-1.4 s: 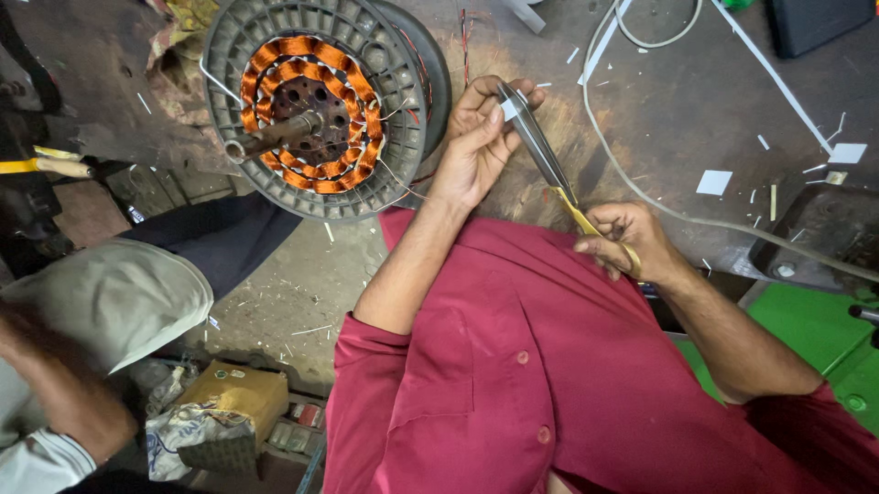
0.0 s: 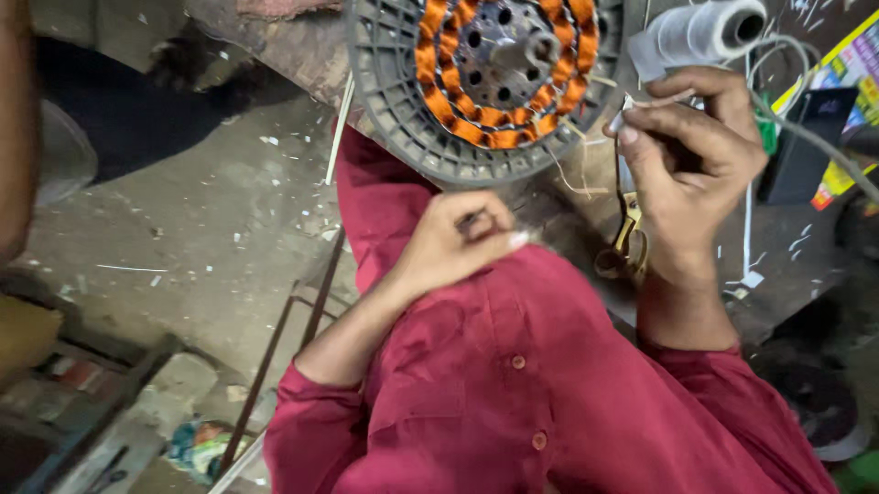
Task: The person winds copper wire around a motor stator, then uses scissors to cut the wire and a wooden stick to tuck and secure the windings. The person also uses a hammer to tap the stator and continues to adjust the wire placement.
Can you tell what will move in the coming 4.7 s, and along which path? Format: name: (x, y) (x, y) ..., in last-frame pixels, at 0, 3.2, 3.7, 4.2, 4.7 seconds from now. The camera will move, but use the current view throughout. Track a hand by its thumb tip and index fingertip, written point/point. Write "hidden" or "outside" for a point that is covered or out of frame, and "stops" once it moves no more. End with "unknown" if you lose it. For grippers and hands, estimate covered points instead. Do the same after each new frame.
copper-wound motor stator: (505, 58) hidden (429, 147) (429, 147) (424, 139)
small white insulation paper piece: (621, 118) hidden hidden (492, 294) (619, 72)
right hand: (626, 135)/(635, 114) (552, 171)/(538, 165) (441, 289)/(435, 280) (500, 280)/(502, 274) (639, 60)/(666, 59)

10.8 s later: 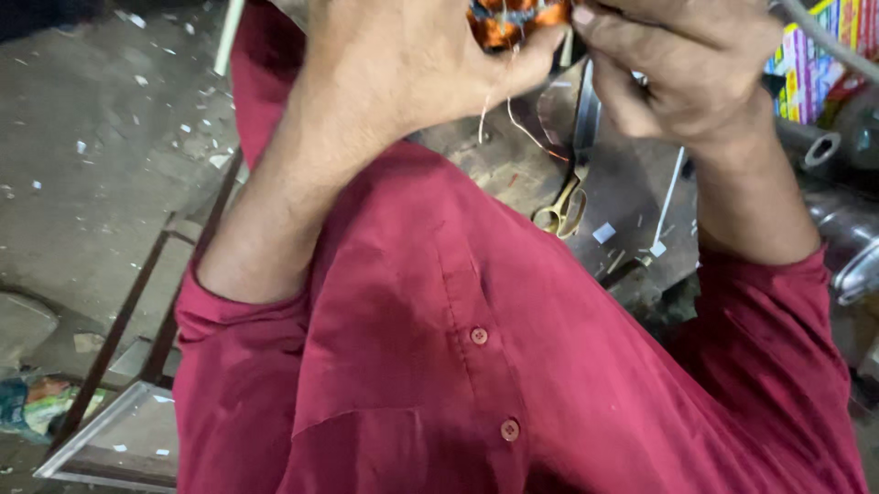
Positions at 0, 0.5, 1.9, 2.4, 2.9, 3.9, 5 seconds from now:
copper-wound motor stator: (516, 14) outside hidden hidden outside hidden hidden
right hand: (594, 17)/(591, 22) (561, 34)/(583, 5) (527, 44)/outside unknown

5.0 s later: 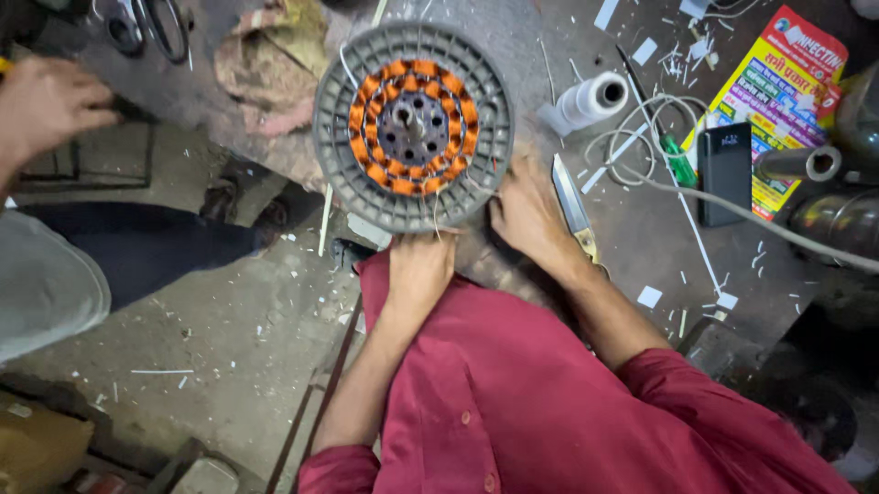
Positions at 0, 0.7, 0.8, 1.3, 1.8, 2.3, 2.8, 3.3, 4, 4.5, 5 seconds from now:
red and black twisted wire: hidden (468, 226) (450, 242) (327, 228) (472, 212) (435, 241) (445, 248) (427, 294) (240, 292) (296, 207) (291, 192)
left hand: (451, 242)/(448, 232) (427, 252)/(432, 239) (411, 249)/(418, 235) (291, 33)/outside (405, 84)/(404, 59) (341, 56)/(339, 46) (346, 71)/(353, 49) (329, 91)/(301, 48) (272, 307)/(274, 278) (300, 260)/(297, 240) (301, 254)/(288, 229)
right hand: (495, 203)/(492, 172) (505, 208)/(495, 187) (478, 258)/(467, 239) (299, 228)/(255, 186) (460, 89)/(465, 76) (442, 90)/(403, 69) (443, 98)/(392, 85) (463, 94)/(406, 61) (297, 329)/(258, 280) (494, 285)/(482, 258) (596, 248)/(614, 235)

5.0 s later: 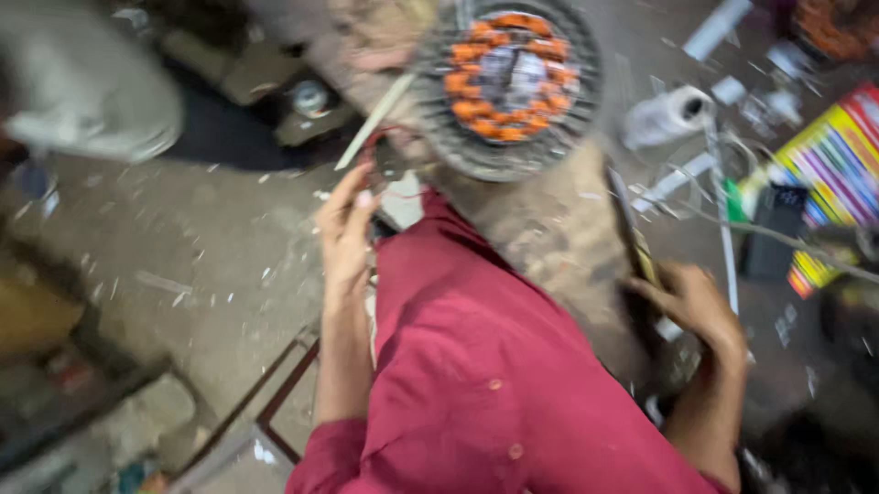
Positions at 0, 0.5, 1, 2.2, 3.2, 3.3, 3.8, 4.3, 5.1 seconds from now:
brass-handled scissors: (637, 250) (433, 235) (402, 235) (373, 179) (389, 237) (383, 255) (399, 263) (391, 264) (393, 253)
red and black twisted wire: (382, 134) (367, 223) (352, 253) (368, 266) (311, 265) (313, 268) (320, 268) (327, 266) (317, 256)
left hand: (370, 196)/(365, 169) (361, 263)/(366, 236) (346, 286)/(351, 260) (392, 291)/(396, 280) (325, 282)/(316, 283) (325, 286)/(315, 287) (322, 289)/(304, 295) (329, 287)/(312, 294) (326, 281)/(312, 285)
right hand: (639, 285)/(658, 278) (495, 276)/(484, 273) (448, 278)/(450, 269) (394, 273)/(386, 242) (433, 288)/(418, 252) (443, 306)/(438, 261) (444, 310)/(454, 269) (438, 317)/(438, 270) (425, 303)/(437, 255)

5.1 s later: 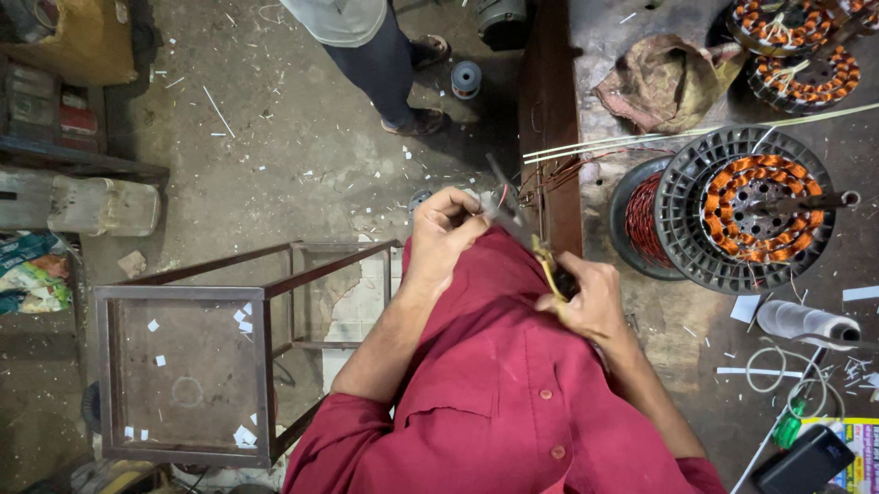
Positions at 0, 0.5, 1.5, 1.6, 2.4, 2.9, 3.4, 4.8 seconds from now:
brass-handled scissors: (533, 244) (533, 248) (531, 245) (542, 234) (543, 237) (559, 240) (553, 240) (552, 240)
red and black twisted wire: (503, 196) (519, 203) (507, 206) (509, 195) (505, 233) (528, 201) (539, 190) (516, 191)
left hand: (488, 218)/(477, 212) (499, 229)/(507, 217) (490, 221)/(499, 215) (492, 217)/(497, 215) (474, 161)/(489, 176) (514, 205)/(526, 190) (526, 199)/(524, 199) (500, 200)/(500, 191)
right hand: (531, 300)/(560, 275) (534, 317)/(560, 283) (535, 302)/(553, 274) (549, 280)/(542, 268) (535, 287)/(540, 285) (556, 306)/(573, 285) (550, 302)/(567, 282) (538, 306)/(570, 272)

